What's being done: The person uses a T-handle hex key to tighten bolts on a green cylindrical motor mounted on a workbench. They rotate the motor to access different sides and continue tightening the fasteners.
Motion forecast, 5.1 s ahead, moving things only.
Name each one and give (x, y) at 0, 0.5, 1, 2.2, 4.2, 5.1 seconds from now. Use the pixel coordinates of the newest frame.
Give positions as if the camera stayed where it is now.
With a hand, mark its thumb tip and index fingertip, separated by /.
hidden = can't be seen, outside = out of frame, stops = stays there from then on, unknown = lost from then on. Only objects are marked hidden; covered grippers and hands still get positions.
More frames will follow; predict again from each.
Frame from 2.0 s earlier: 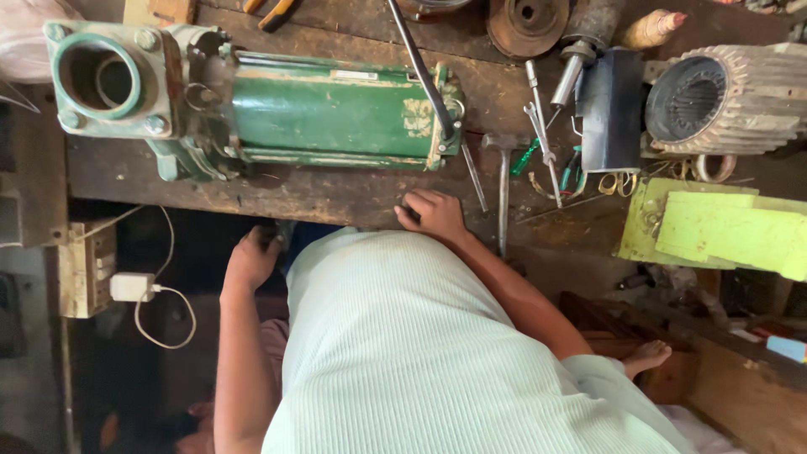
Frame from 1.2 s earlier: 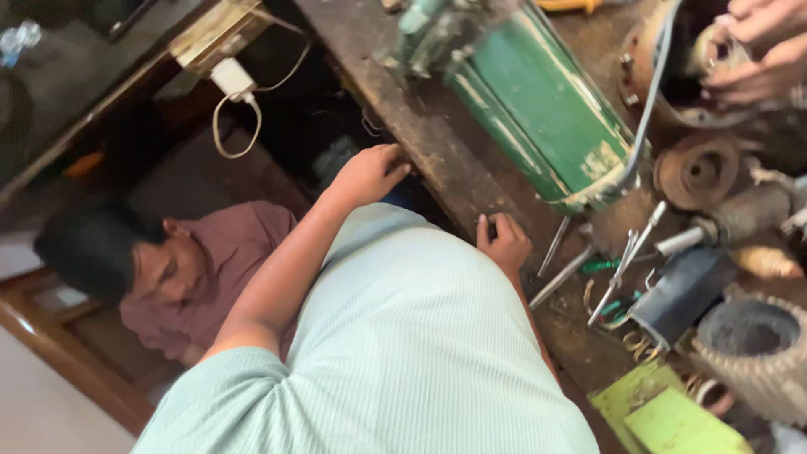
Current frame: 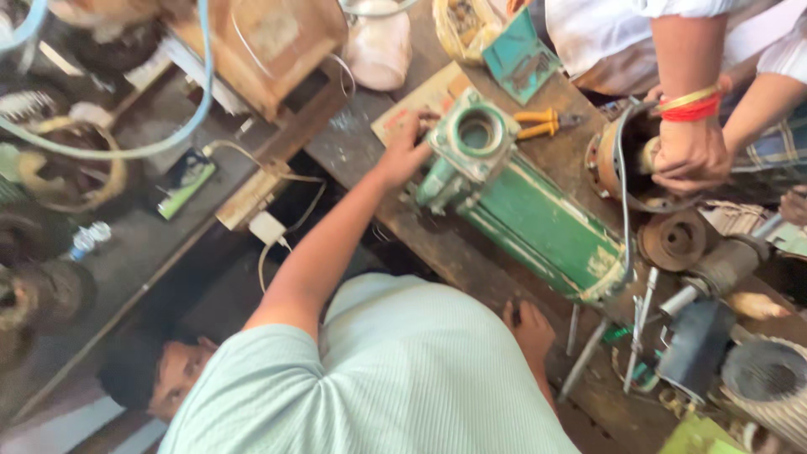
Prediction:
metal-handled hammer: (588, 351) (588, 351) (588, 351) (588, 351) (620, 331) (613, 354)
left hand: (437, 139)/(437, 116) (425, 127)/(434, 126) (426, 129)/(432, 123) (392, 147)/(391, 136) unknown
right hand: (508, 304)/(521, 315) (517, 299)/(524, 313) (517, 300)/(525, 313) (511, 304)/(520, 312) (625, 340)/(615, 320) (584, 351)/(582, 354)

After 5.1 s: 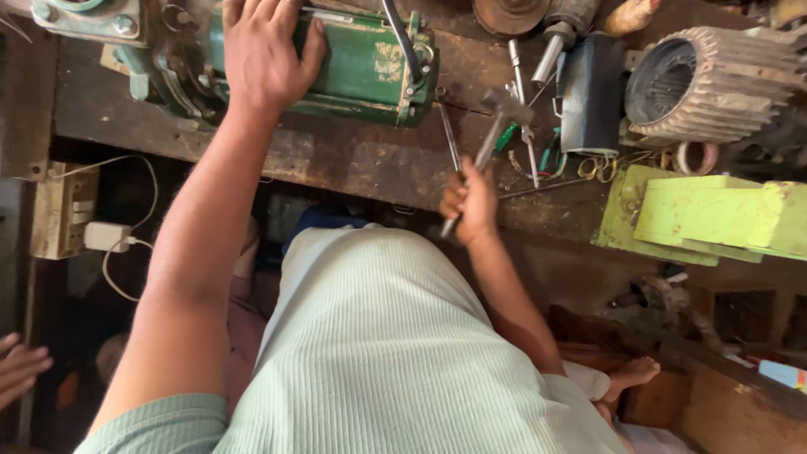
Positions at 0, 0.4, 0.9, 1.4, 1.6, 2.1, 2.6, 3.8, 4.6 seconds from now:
metal-handled hammer: (487, 149) (496, 123) (490, 117) (494, 131) stops
left hand: (307, 27)/outside (317, 20)/outside (302, 108)/(287, 68) (142, 55)/(126, 25) outside outside outside outside outside
right hand: (461, 165)/(464, 168) (488, 155)/(509, 135) (495, 142)/(509, 128) (422, 159)/(431, 159) (415, 160)/(425, 165) (416, 169)/(425, 173) (410, 190)/(421, 177) (411, 182)/(421, 175) (409, 186)/(422, 185)

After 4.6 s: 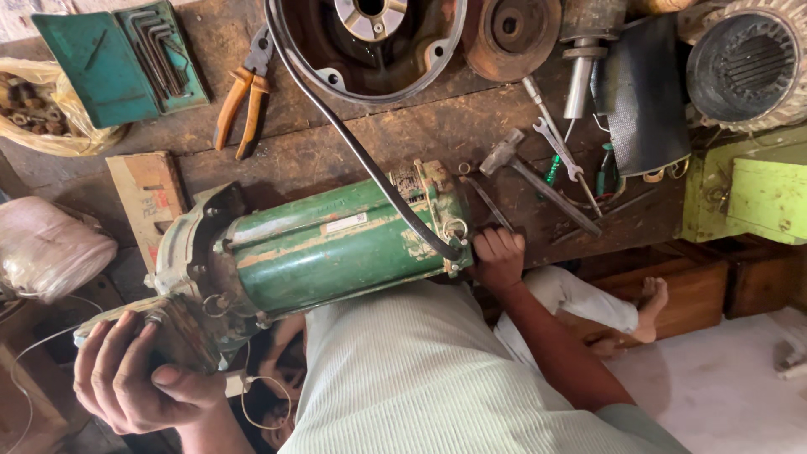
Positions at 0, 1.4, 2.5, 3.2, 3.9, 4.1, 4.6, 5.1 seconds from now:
metal-handled hammer: (540, 184) (540, 184) (540, 184) (572, 127) (575, 148) stops
offset ring spanner: (489, 203) (489, 203) (489, 203) (539, 143) (543, 171) (543, 171) (547, 192) (487, 259)
dark curved sheet: (646, 96) hidden (659, 88) (660, 116) (659, 122) (644, 126) stops
long thin socket wrench: (562, 146) (562, 146) (562, 146) (578, 100) (559, 75) stops
small green screwdriver: (554, 172) (554, 172) (554, 172) (603, 170) (597, 168) (595, 167) stops
left hand: (156, 366)/(146, 324) (107, 342)/(125, 291) (539, 220)/(533, 182) (590, 179)/(596, 136) (383, 321)/(376, 306) (376, 311)/(377, 301) (325, 306)/(320, 294) (320, 288)/(303, 270)
right hand: (464, 249)/(477, 245) (695, 337)/(631, 316) (638, 141)/(667, 104) (639, 178)/(667, 139) (582, 148)/(598, 130) (560, 148)/(572, 133) (542, 221)/(550, 201) (481, 270)/(493, 247)

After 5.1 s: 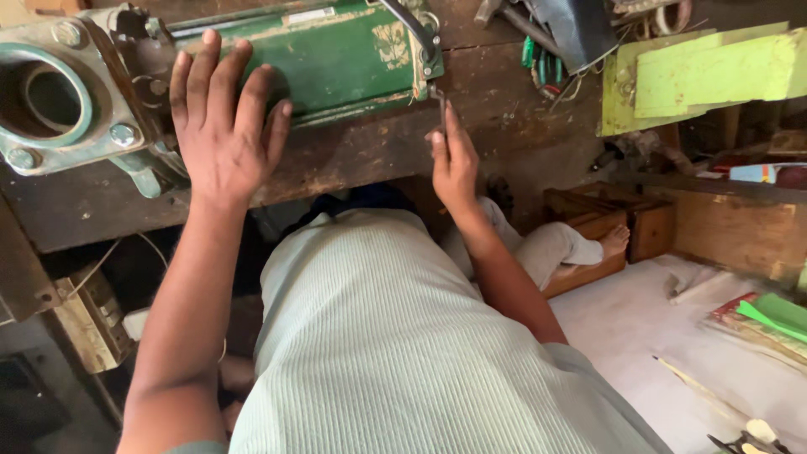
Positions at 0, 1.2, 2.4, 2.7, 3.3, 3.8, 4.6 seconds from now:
offset ring spanner: (444, 121) (454, 124) (459, 116) (463, 110) (245, 143) (232, 151) (221, 144)
left hand: (277, 104)/(257, 74) (269, 65)/(242, 38) (292, 160)/(279, 146) (186, 195)/(171, 193) (270, 211)/(243, 198) (276, 205)/(284, 199) (280, 219)/(301, 237)
right hand: (439, 135)/(450, 105) (435, 149)/(452, 115) (451, 146)/(446, 134) (468, 130)/(451, 125) (254, 141)/(253, 164) (237, 149)/(240, 177) (220, 138)/(235, 185)

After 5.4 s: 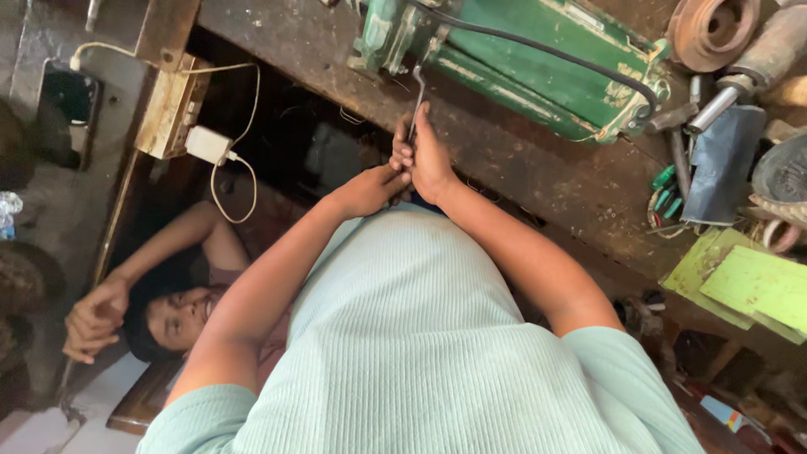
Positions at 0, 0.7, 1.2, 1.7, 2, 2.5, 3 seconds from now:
offset ring spanner: (416, 111) (398, 104) (400, 105) (409, 123) (402, 111) (406, 110) (397, 119)
left hand: (408, 177)/(405, 185) (390, 169)/(384, 166) (388, 180)/(382, 185) (396, 181)/(392, 181) (394, 158)/(389, 159) (402, 157)/(398, 159) (400, 156)/(400, 171)
right hand: (427, 104)/(402, 136) (407, 98)/(381, 127) (408, 94)/(382, 130) (417, 112)/(393, 134) (412, 86)/(390, 84) (413, 85)/(391, 88) (407, 82)/(389, 102)

